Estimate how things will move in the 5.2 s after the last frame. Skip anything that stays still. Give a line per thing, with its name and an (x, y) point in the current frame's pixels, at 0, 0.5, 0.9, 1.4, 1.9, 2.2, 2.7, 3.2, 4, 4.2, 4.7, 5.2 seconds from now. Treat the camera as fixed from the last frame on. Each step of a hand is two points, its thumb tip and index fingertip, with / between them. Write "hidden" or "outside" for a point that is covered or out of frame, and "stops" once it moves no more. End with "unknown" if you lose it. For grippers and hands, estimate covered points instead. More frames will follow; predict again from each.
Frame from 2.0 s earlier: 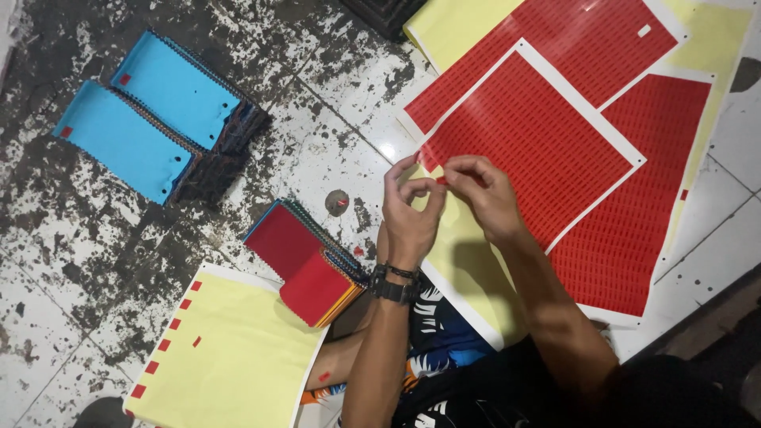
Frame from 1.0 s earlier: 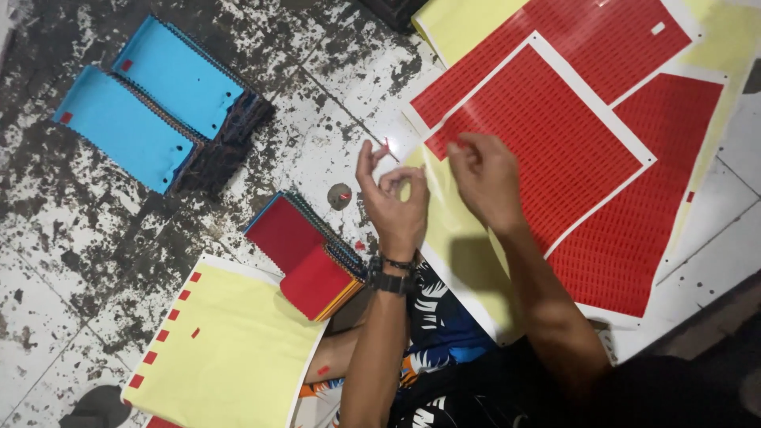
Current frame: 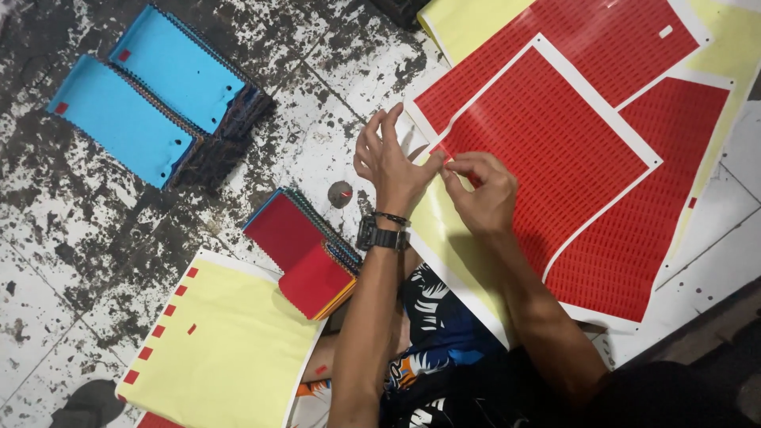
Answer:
small red sticker: hidden hidden (447, 148) (450, 148) (453, 155) (412, 184) (401, 201) (401, 188) (402, 170) (404, 171) hidden hidden
small red sticker: hidden hidden hidden hidden hidden hidden hidden (445, 142) (429, 173) (408, 184) hidden hidden
left hand: (443, 155)/(404, 106) (445, 159)/(408, 116) (433, 143)/(401, 96) (439, 146)/(409, 99) (430, 130)/(400, 97) (397, 122)/(382, 103) (373, 137)/(374, 106) (436, 148)/(404, 109) (383, 110)/(370, 98) (374, 112)/(363, 100) (432, 159)/(394, 114) (433, 157)/(394, 114)
right hand: (445, 173)/(449, 165) (462, 170)/(449, 154) (449, 165)/(457, 148) (451, 157)/(461, 145) (454, 160)/(460, 158) (417, 185)/(432, 176) (411, 202)/(416, 181) (445, 152)/(454, 141) (432, 175)/(435, 174) (409, 185)/(415, 184) (439, 147)/(445, 138) (442, 147)/(446, 134)

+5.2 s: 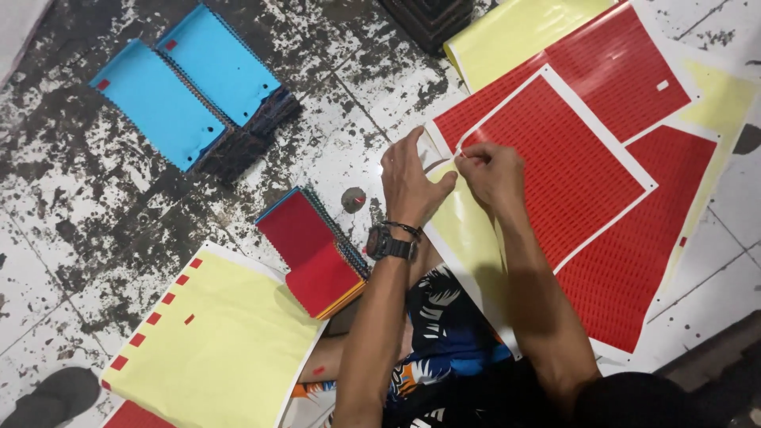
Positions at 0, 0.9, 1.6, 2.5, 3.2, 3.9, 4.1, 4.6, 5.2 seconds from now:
multicolored fabric swatch book: (312, 253) (312, 253) (312, 253) (312, 253) (336, 250) stops
small red sticker: hidden hidden (256, 233) (292, 217) (297, 217) hidden hidden hidden hidden
small red sticker: hidden hidden hidden hidden hidden hidden (253, 237) (279, 232) (283, 224)
small red sticker: hidden (328, 214) (272, 278) hidden hidden hidden hidden hidden hidden
small red sticker: hidden (337, 223) (276, 285) hidden hidden hidden hidden hidden hidden
small red sticker: (459, 155) (335, 233) (277, 292) hidden hidden hidden hidden hidden hidden
left hand: (453, 175)/(422, 130) (290, 173)/(284, 166) (240, 239)/(269, 234) (274, 244)/(275, 238) (290, 238)/(285, 227) (280, 246)/(261, 224) (273, 249)/(252, 221) (286, 248)/(269, 219) (291, 244)/(269, 220)
right hand: (459, 168)/(464, 157) (332, 239)/(344, 217) (281, 237)/(279, 231) (301, 217)/(304, 215) (309, 214)/(316, 214) (301, 208)/(305, 208) (318, 225)/(318, 223) (304, 225)/(302, 220) (300, 219)/(302, 218)

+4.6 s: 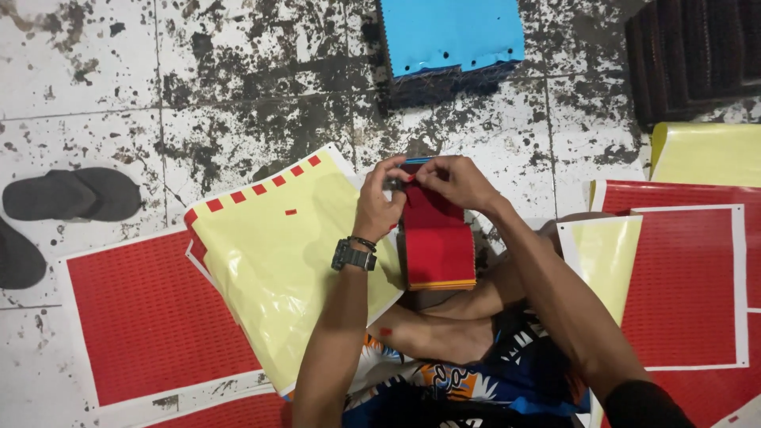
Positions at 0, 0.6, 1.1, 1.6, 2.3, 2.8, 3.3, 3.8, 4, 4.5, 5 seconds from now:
left hand: (395, 195)/(404, 159) (403, 194)/(401, 160) (394, 188)/(407, 176) (386, 193)/(397, 164) (393, 182)/(390, 154) (387, 180)/(391, 155) (393, 189)/(403, 178) (395, 188)/(406, 172) (390, 189)/(403, 170) (379, 182)/(384, 151) (392, 180)/(392, 150)
right hand: (422, 184)/(421, 178) (421, 176)/(420, 176) (422, 175)/(426, 179) (429, 167)/(430, 164) (424, 184)/(418, 177) (426, 176)/(422, 175) (422, 171)/(421, 171) (428, 166)/(430, 149) (432, 167)/(431, 162) (438, 179)/(434, 177) (421, 188)/(420, 187)

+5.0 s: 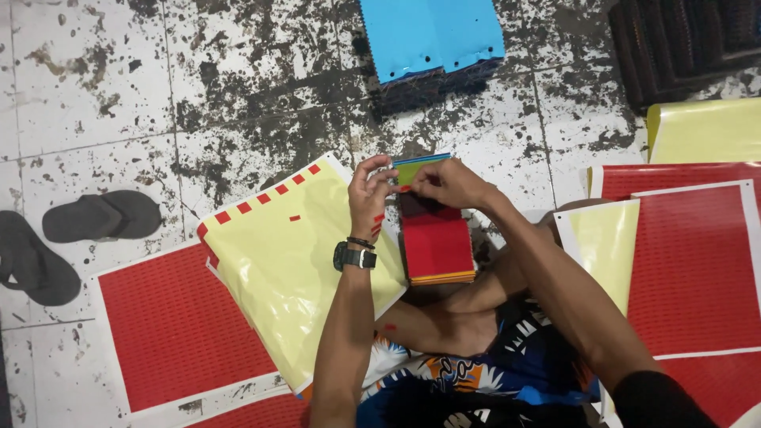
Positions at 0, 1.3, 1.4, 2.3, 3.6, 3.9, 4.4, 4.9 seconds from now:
small red sticker: (404, 188) (405, 172) (405, 172) hidden hidden hidden hidden hidden
small red sticker: (378, 218) hidden hidden (384, 215) hidden (406, 172) hidden hidden
left hand: (388, 185)/(387, 157) (392, 187)/(393, 167) (383, 182)/(382, 164) (371, 164)/(379, 153) (400, 187)/(406, 174) (391, 186)/(395, 172) (365, 170)/(374, 156) (357, 164)/(369, 156)
right hand: (417, 192)/(418, 190) (419, 167)/(424, 170) (417, 169)/(420, 170) (397, 217)/(392, 213) (410, 172)/(427, 170) (421, 165)/(424, 168) (420, 200)/(412, 192) (389, 223)/(385, 220)

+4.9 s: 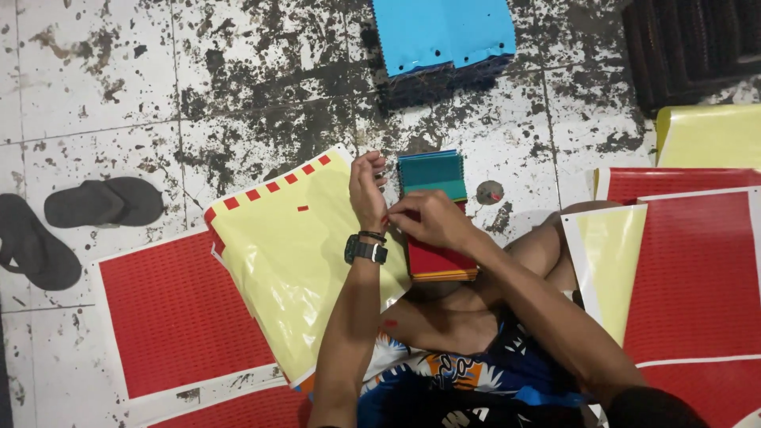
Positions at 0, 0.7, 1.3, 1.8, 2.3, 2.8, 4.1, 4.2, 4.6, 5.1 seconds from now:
small red sticker: (385, 219) (414, 170) (415, 169) (415, 167) hidden hidden hidden hidden hidden hidden
small red sticker: (383, 227) hidden hidden hidden hidden (412, 202) hidden hidden (412, 169) hidden
left hand: (365, 160)/(377, 152) (407, 183)/(408, 179) (407, 182)/(409, 171) (390, 183)/(393, 171) (380, 164)/(386, 156) (397, 145)/(411, 140) (404, 176)/(412, 169) (405, 177)/(413, 170) (392, 182)/(397, 167) (407, 181)/(418, 177)
right hand: (395, 220)/(391, 217) (418, 173)/(417, 170) (415, 171)/(433, 166) (431, 163)/(433, 166) (438, 197)/(437, 193) (423, 205)/(418, 203) (420, 171)/(428, 171) (429, 169)/(433, 158) (424, 161)/(430, 165) (436, 199)/(435, 192)

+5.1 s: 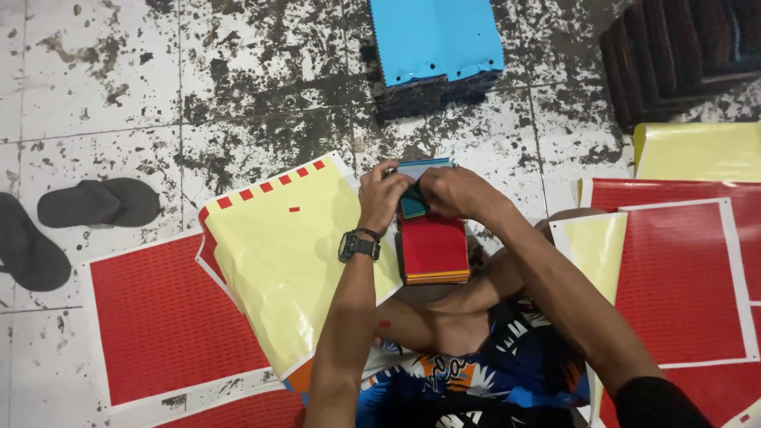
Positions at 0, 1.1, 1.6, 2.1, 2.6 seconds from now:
left hand: (406, 183)/(415, 180) (381, 175)/(400, 179) (405, 196)/(413, 182) (404, 196)/(415, 182) (415, 185)/(421, 172)
right hand: (433, 202)/(432, 196) (434, 202)/(418, 179) (435, 236)/(428, 241) (423, 285)/(424, 251) (436, 286)/(433, 252)

